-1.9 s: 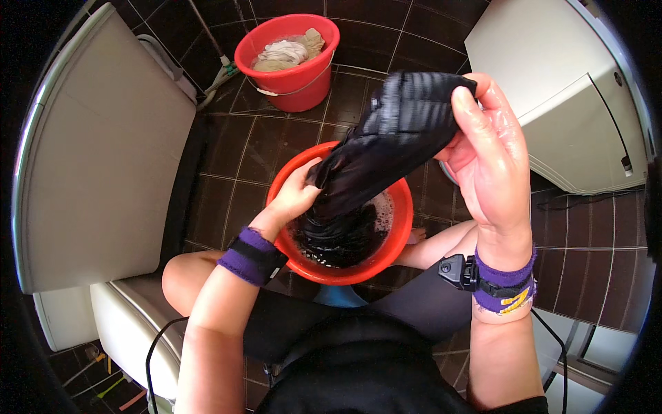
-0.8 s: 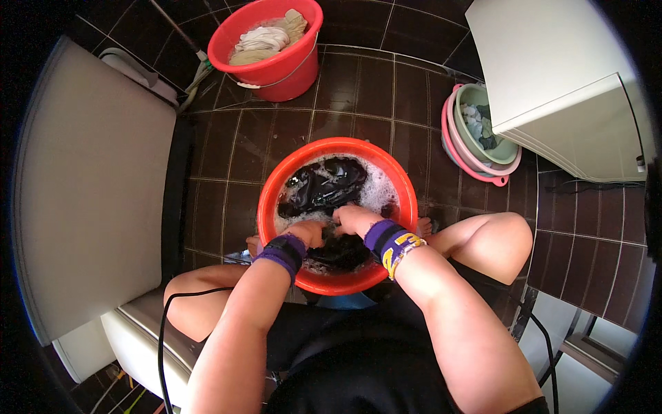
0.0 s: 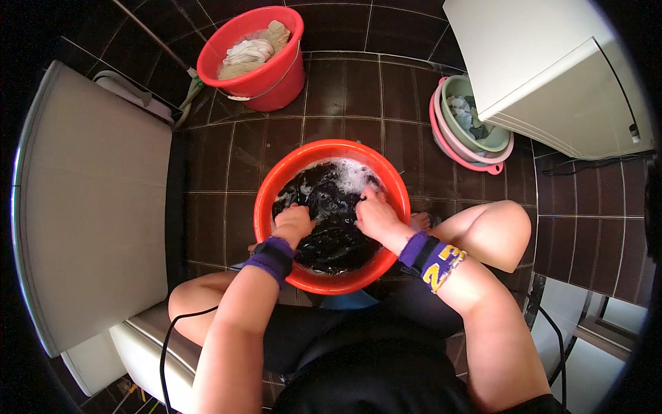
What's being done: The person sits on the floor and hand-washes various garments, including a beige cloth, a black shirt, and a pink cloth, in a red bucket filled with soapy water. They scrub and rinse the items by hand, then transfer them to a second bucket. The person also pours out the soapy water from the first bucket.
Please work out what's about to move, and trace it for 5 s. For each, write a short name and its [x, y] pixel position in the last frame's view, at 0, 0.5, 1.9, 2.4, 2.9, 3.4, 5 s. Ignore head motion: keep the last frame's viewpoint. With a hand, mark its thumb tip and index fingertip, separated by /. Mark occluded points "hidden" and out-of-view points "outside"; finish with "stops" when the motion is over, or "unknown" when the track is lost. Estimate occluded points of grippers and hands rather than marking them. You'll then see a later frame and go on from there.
long black garment: [331, 207] [320, 219] [314, 201] [318, 199] [325, 211] [317, 197] [313, 198]
left hand: [315, 223]/[306, 212] [253, 217]/[245, 210] [321, 241]/[308, 215] [318, 241]/[309, 229] [283, 244]/[274, 195] [297, 221]/[287, 177] [283, 218]/[268, 176]
right hand: [361, 221]/[361, 216] [397, 200]/[375, 183] [337, 218]/[333, 204] [338, 229]/[338, 214] [372, 214]/[368, 158] [338, 200]/[319, 154] [354, 184]/[326, 139]

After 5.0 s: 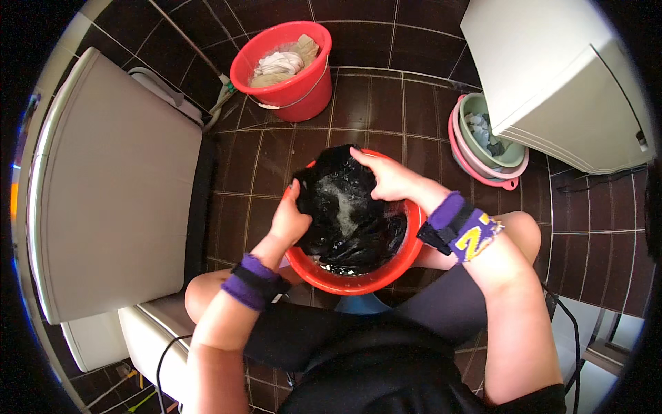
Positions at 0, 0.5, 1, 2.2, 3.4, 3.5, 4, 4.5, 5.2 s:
long black garment: [337, 202] [262, 132] [337, 201] [336, 222] [253, 84] [237, 91] [337, 177] [345, 173] [352, 209]
left hand: [308, 219]/[296, 179] [101, 139]/[99, 26] [296, 206]/[298, 149] [337, 234]/[333, 232] outside [113, 18]/[120, 9] [265, 183]/[264, 167] [323, 213]/[310, 187] [349, 247]/[343, 218]
right hand: [377, 190]/[353, 147] [452, 26]/outside [369, 201]/[335, 138] [359, 214]/[358, 211] [318, 202]/[337, 166] [325, 191]/[326, 176] [324, 180]/[322, 148] [317, 209]/[324, 163] [362, 215]/[360, 211]

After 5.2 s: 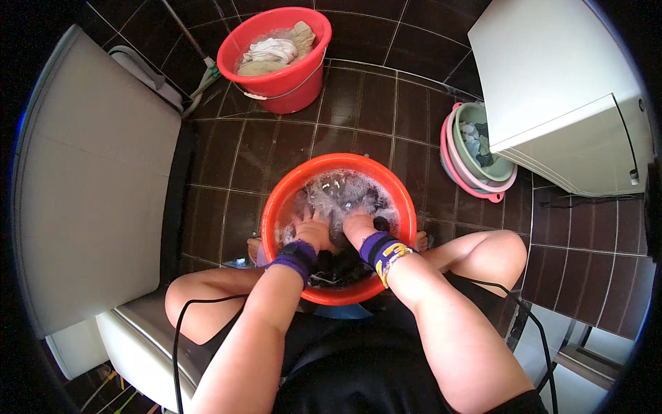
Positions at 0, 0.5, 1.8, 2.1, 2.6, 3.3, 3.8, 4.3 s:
long black garment: [338, 212] [330, 205] [346, 203] [334, 227] [305, 214] [376, 215] [326, 213] [325, 206]
left hand: [334, 252]/[328, 220] [352, 234]/[328, 180] [337, 249]/[333, 205] [333, 245]/[321, 227] [341, 240]/[334, 214] [326, 226]/[328, 178] [272, 150]/[297, 138] [337, 209]/[289, 175]
right hand: [348, 219]/[345, 214] [335, 219]/[323, 156] [349, 221]/[341, 203] [347, 220]/[346, 223] [306, 184]/[306, 164] [451, 207]/[436, 213] [370, 226]/[337, 217] [338, 227]/[321, 215]

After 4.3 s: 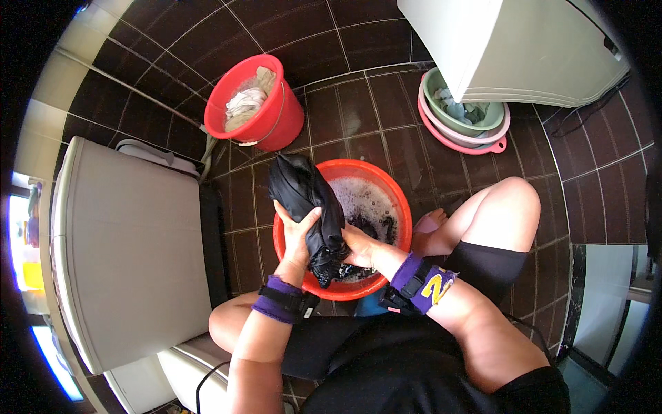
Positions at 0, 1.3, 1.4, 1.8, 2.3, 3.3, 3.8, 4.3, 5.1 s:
long black garment: [312, 212] [322, 232] [323, 238] [313, 238] [323, 242] [227, 282] outside [332, 400] [327, 392]
left hand: [319, 211]/[280, 198] [264, 193]/[293, 170] [270, 186]/[292, 181] [305, 190]/[300, 196] [320, 202]/[312, 196] [156, 255]/[157, 263] outside [328, 403]/[306, 412] [397, 98]/[376, 86]
right hand: [326, 225]/[316, 222] [337, 224]/[309, 246] [342, 231]/[319, 250] [319, 260]/[320, 261] [327, 263]/[319, 250] [247, 286]/[215, 246] outside [344, 388]/[310, 380] [385, 96]/[374, 96]

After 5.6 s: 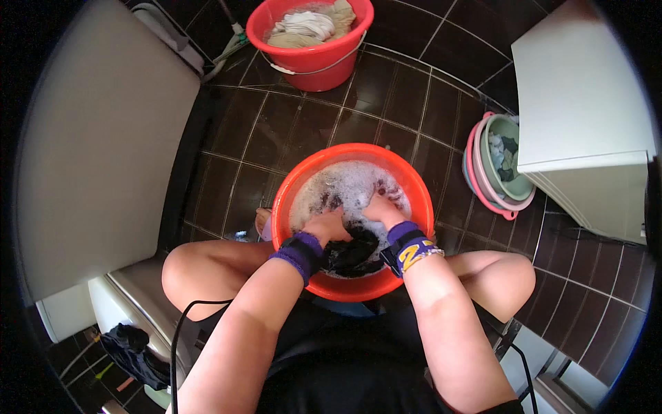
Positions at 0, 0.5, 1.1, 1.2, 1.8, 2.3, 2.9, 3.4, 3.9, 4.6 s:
black garment with white label: [352, 243] [351, 230] [349, 214] [347, 218] [333, 237] [329, 234] [321, 219] [342, 200] [345, 206] [341, 234]
left hand: [346, 239]/[339, 208] [338, 239]/[336, 224] [327, 186]/[343, 197] [340, 216]/[341, 216] [320, 264]/[331, 242] [326, 304]/[321, 283] [276, 244]/[269, 227] [280, 212]/[294, 192] [330, 244]/[330, 193] [332, 240]/[326, 228]
right hand: [363, 208]/[370, 192] [366, 215]/[363, 205] [354, 283]/[344, 277] [349, 296]/[335, 286] [357, 194]/[358, 200] [350, 218]/[348, 205] [387, 223]/[387, 195] [413, 227]/[397, 184] [363, 234]/[358, 185] [354, 227]/[354, 221]

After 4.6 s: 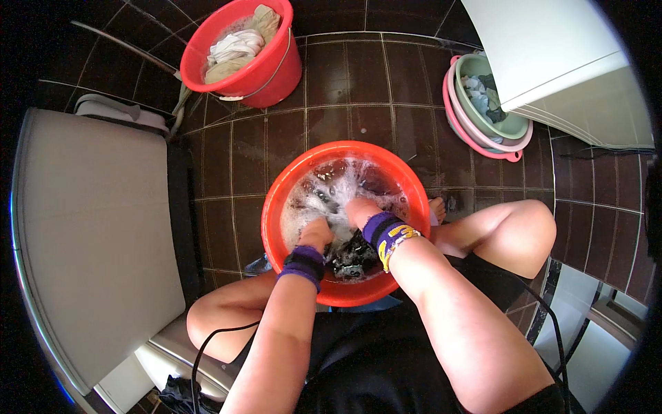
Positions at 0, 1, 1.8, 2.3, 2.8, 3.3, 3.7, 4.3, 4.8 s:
black garment with white label: [341, 223] [332, 238] [349, 243] [344, 213] [354, 228] [346, 221] [336, 239] [299, 237] [280, 231]
left hand: [332, 235]/[323, 225] [268, 270]/[261, 212] [306, 250]/[312, 206] [322, 231]/[325, 191] [332, 230]/[329, 225] [299, 238]/[304, 225] [310, 264]/[307, 199] [274, 228]/[268, 211] [224, 245]/[241, 233]
right hand: [349, 216]/[347, 209] [405, 189]/[362, 172] [378, 206]/[346, 168] [367, 216]/[340, 182] [356, 206]/[357, 206] [367, 195]/[358, 183] [329, 222]/[321, 191] [375, 209]/[346, 248] [349, 196]/[328, 194]

